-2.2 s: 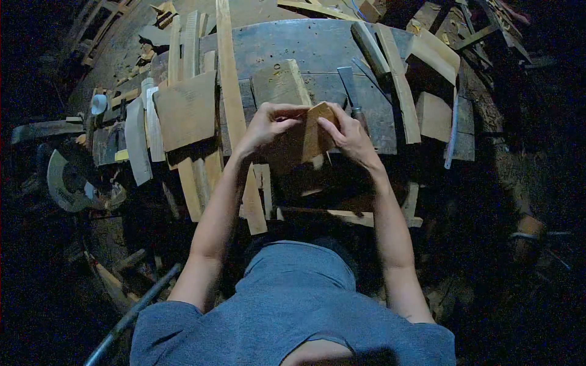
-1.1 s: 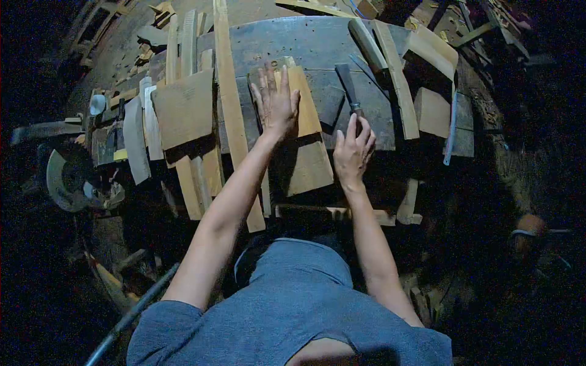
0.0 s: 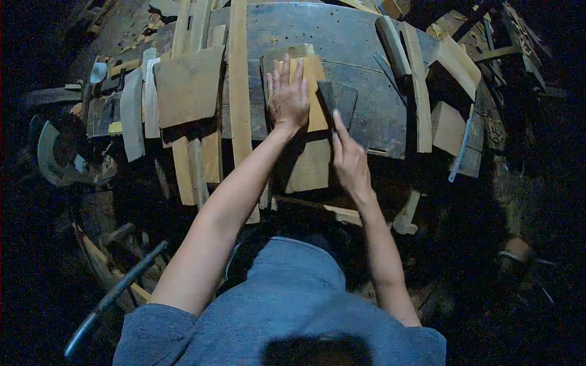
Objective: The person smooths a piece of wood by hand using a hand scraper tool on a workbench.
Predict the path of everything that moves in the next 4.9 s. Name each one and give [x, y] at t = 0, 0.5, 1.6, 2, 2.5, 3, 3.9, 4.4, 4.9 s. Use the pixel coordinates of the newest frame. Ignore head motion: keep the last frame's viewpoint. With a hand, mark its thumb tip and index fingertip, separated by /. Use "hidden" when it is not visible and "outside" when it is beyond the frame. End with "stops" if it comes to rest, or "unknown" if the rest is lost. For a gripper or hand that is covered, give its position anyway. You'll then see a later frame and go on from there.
wooden-handled flat scraper chisel: [336, 128] [335, 102] [341, 135] [340, 124] [345, 136] [346, 145] [350, 161] [350, 157] [351, 145]
right hand: [336, 139]/[340, 113] [336, 118]/[339, 93] [342, 138]/[341, 115] [343, 128]/[342, 106] [346, 140]/[345, 115] [348, 151]/[346, 130] [350, 172]/[348, 153] [349, 166]/[347, 145] [354, 156]/[351, 133]

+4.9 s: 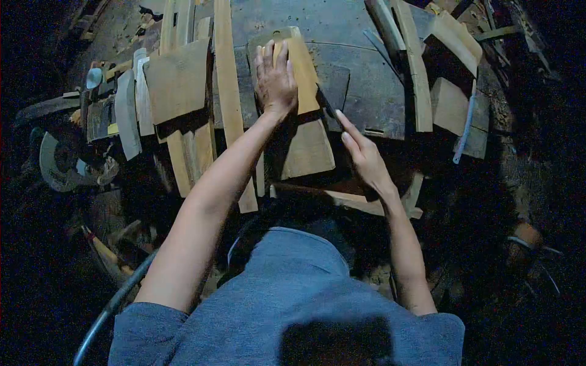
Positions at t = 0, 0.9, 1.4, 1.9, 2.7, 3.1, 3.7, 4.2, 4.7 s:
wooden-handled flat scraper chisel: [340, 126] [332, 108] [329, 91] [334, 123] [329, 100] [329, 100] [324, 77] [323, 80] [329, 104]
right hand: [346, 137]/[342, 114] [336, 116]/[334, 93] [332, 98]/[331, 75] [336, 124]/[333, 101] [335, 106]/[330, 86] [335, 105]/[332, 82] [329, 84]/[328, 64] [330, 85]/[327, 65] [335, 109]/[331, 88]

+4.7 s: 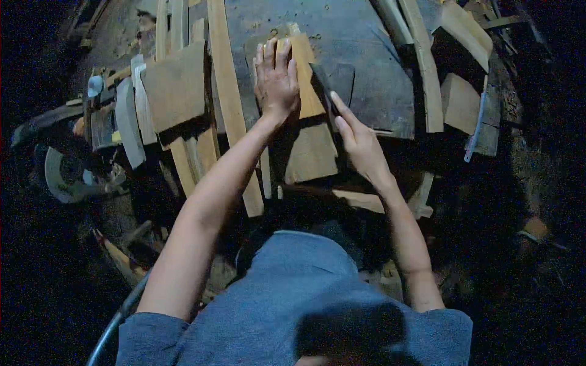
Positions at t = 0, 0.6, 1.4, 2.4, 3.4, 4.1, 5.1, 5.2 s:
wooden-handled flat scraper chisel: [332, 107] [324, 73] [332, 103] [330, 97] [335, 110] [335, 106] [334, 144] [334, 127]
right hand: [339, 112]/[335, 89] [331, 84]/[327, 63] [340, 104]/[333, 82] [338, 104]/[333, 81] [342, 115]/[338, 92] [341, 117]/[337, 94] [338, 148]/[339, 120] [337, 131]/[337, 104]

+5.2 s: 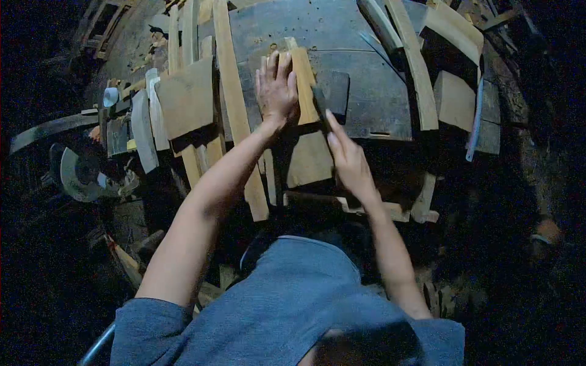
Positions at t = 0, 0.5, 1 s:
wooden-handled flat scraper chisel: [329, 130] [327, 112] [323, 84]
right hand: [332, 133]/[331, 108] [334, 121]/[330, 98] [328, 92]/[326, 72]

